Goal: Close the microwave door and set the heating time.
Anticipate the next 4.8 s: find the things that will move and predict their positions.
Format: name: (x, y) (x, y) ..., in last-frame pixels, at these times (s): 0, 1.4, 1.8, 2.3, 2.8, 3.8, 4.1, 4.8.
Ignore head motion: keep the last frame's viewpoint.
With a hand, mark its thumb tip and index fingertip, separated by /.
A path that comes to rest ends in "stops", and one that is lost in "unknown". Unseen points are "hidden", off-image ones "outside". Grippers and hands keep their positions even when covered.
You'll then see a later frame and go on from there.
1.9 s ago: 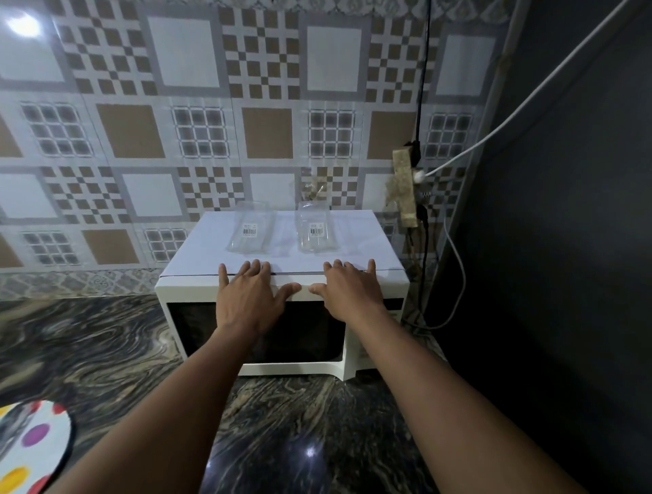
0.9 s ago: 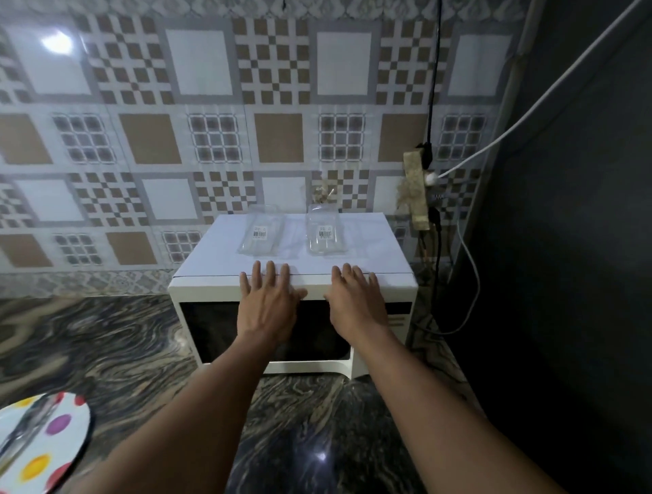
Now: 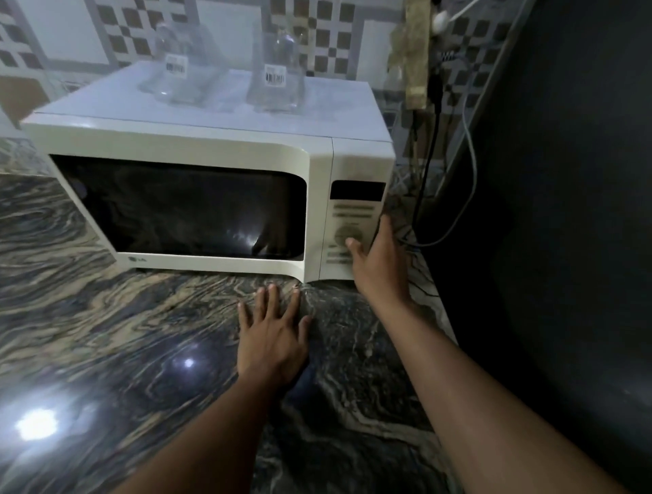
left hand: (307, 314)/(295, 285) (302, 313)/(295, 283) (295, 322)/(284, 291) (296, 326)/(285, 294) (296, 326)/(286, 294) (296, 327)/(286, 294) (297, 327)/(286, 294) (328, 326)/(315, 293)
right hand: (353, 237)/(377, 215) (346, 255)/(363, 247) (333, 324)/(349, 297) (333, 329)/(349, 299) (333, 331)/(349, 299) (333, 331)/(349, 300) (333, 331)/(347, 300) (345, 264)/(360, 257)

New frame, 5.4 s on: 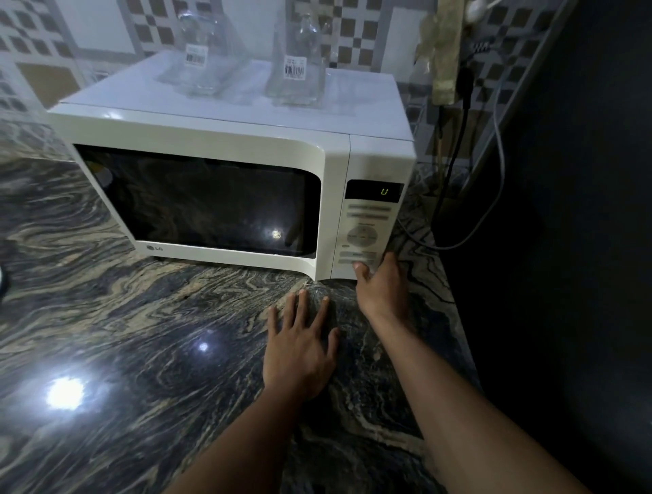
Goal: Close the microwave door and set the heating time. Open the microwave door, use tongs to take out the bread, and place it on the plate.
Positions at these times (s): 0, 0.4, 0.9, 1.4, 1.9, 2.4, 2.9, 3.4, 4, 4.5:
white microwave door with dark window: (209, 204) (209, 204) (207, 206) (206, 206) (207, 206) (203, 206) (205, 213) (196, 213) (148, 251) (85, 306)
left hand: (337, 325)/(326, 291) (317, 275)/(305, 253) (335, 210)/(330, 221) (330, 210)/(322, 229) (326, 213)/(320, 228) (322, 219)/(321, 231) (320, 230)/(317, 241) (326, 155)/(311, 122) (257, 217)/(242, 194) (26, 289)/outside
right hand: (360, 261)/(376, 259) (384, 180)/(427, 139) (379, 155)/(378, 118) (381, 156)/(376, 120) (384, 159)/(378, 118) (388, 163)/(378, 119) (393, 174)/(376, 119) (402, 174)/(377, 119) (340, 166)/(338, 148) (15, 196)/(19, 159)

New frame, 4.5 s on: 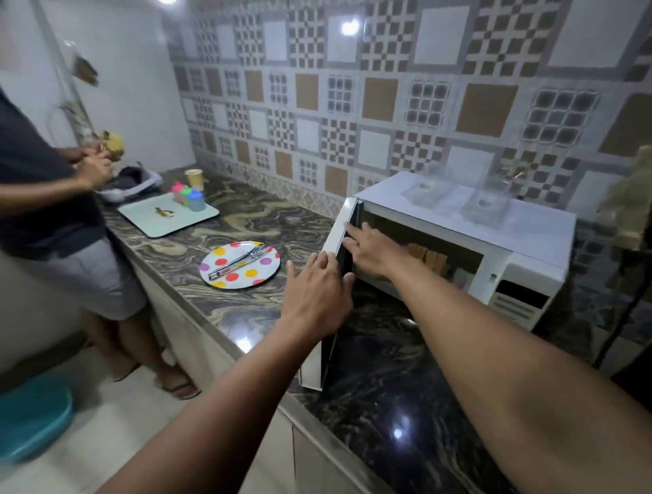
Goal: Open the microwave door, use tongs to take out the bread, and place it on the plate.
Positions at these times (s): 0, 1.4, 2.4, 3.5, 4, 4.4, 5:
white microwave door with dark window: (331, 290) (294, 274) (288, 261) stops
metal tongs: (239, 263) (239, 263) (239, 263) (239, 263) (238, 261) (241, 253) (246, 250)
left hand: (350, 272)/(333, 261) (257, 242)/(249, 226) (189, 214)/(193, 204) (223, 238)/(229, 227) (224, 253)/(232, 240) (217, 248)/(227, 244) (229, 248)/(236, 238)
right hand: (346, 238)/(346, 223) (273, 237)/(286, 218) (222, 201)/(248, 188) (239, 241)/(259, 237) (226, 256)/(240, 261) (229, 258)/(234, 260) (233, 256)/(241, 258)

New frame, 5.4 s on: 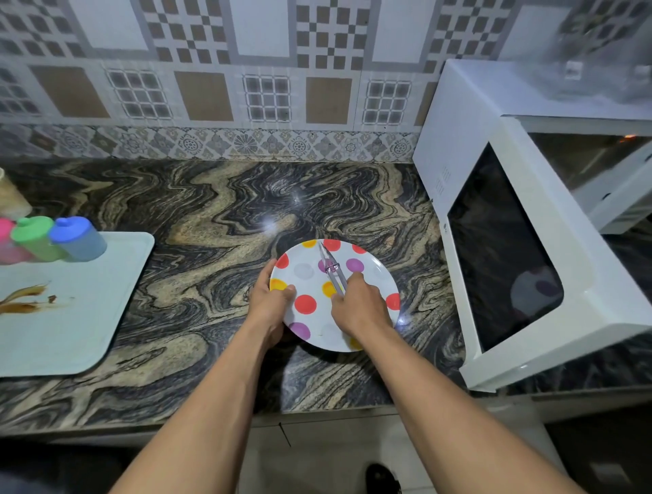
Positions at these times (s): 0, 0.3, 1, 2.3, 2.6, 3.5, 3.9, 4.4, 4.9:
polka-dot plate: (333, 295) (332, 294) (321, 285) outside outside outside outside (595, 280) (560, 275)
metal tongs: (334, 272) (333, 270) (329, 253) outside outside outside outside (628, 252) (574, 251)
left hand: (292, 290)/(280, 261) (291, 285)/(279, 257) (280, 278)/(266, 249) outside outside outside outside (565, 271)/(539, 250) (531, 267)/(501, 252)
right hand: (340, 293)/(351, 285) (346, 290)/(351, 287) (350, 283)/(355, 272) outside/(550, 492) outside outside outside outside (601, 270)/(597, 266)

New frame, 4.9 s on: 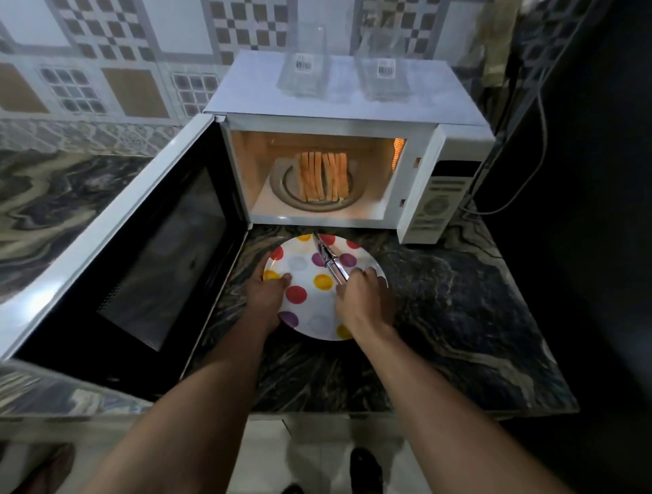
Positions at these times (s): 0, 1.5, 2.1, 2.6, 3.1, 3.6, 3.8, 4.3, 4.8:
metal tongs: (331, 261) (333, 228) (341, 225) (347, 204) (337, 188) (337, 186) (340, 188) (353, 210) (350, 279)
sliced bread sandwich: (336, 176) (336, 176) (336, 176) (336, 176) (336, 176) (337, 173) (343, 173) (351, 189) (348, 257)
left hand: (291, 276)/(273, 258) (331, 217)/(335, 218) (283, 252)/(289, 242) (289, 284)/(270, 260) (289, 282)/(270, 259) (289, 282)/(271, 257) (289, 282)/(270, 257) (290, 289)/(265, 267) (295, 304)/(263, 284)
right hand: (342, 283)/(350, 279) (324, 259)/(331, 251) (344, 256)/(346, 262) (346, 219)/(361, 226) (339, 206)/(345, 215) (343, 205)/(348, 211) (345, 202)/(353, 210) (357, 224)/(369, 231) (360, 298)/(375, 299)

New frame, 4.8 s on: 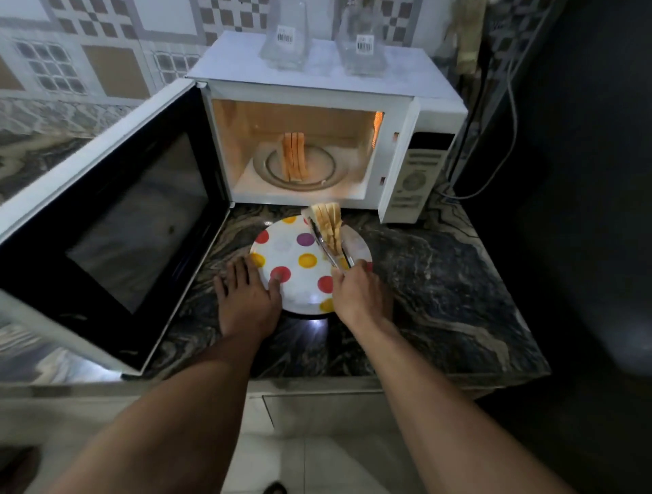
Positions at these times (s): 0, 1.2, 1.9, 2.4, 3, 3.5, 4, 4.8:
metal tongs: (330, 247) (338, 259) (296, 164) (294, 163) (297, 176) (302, 226) (301, 265) (304, 270)
sliced bread sandwich: (329, 230) (323, 248) stops
sliced bread sandwich: (293, 156) (293, 156) (293, 156) (295, 150) (298, 162) (297, 206) (294, 246) (301, 251)
left hand: (275, 275)/(244, 257) (279, 272)/(247, 254) (276, 262)/(246, 246) (276, 261)/(246, 243) (271, 263)/(247, 244) (267, 273)/(248, 250) stops
right hand: (340, 265)/(355, 268) (338, 280)/(370, 272) (294, 180)/(306, 186) (298, 176)/(303, 183) (305, 185)/(315, 204) (312, 240)/(331, 244) (307, 281)/(326, 283) (307, 291)/(334, 287)

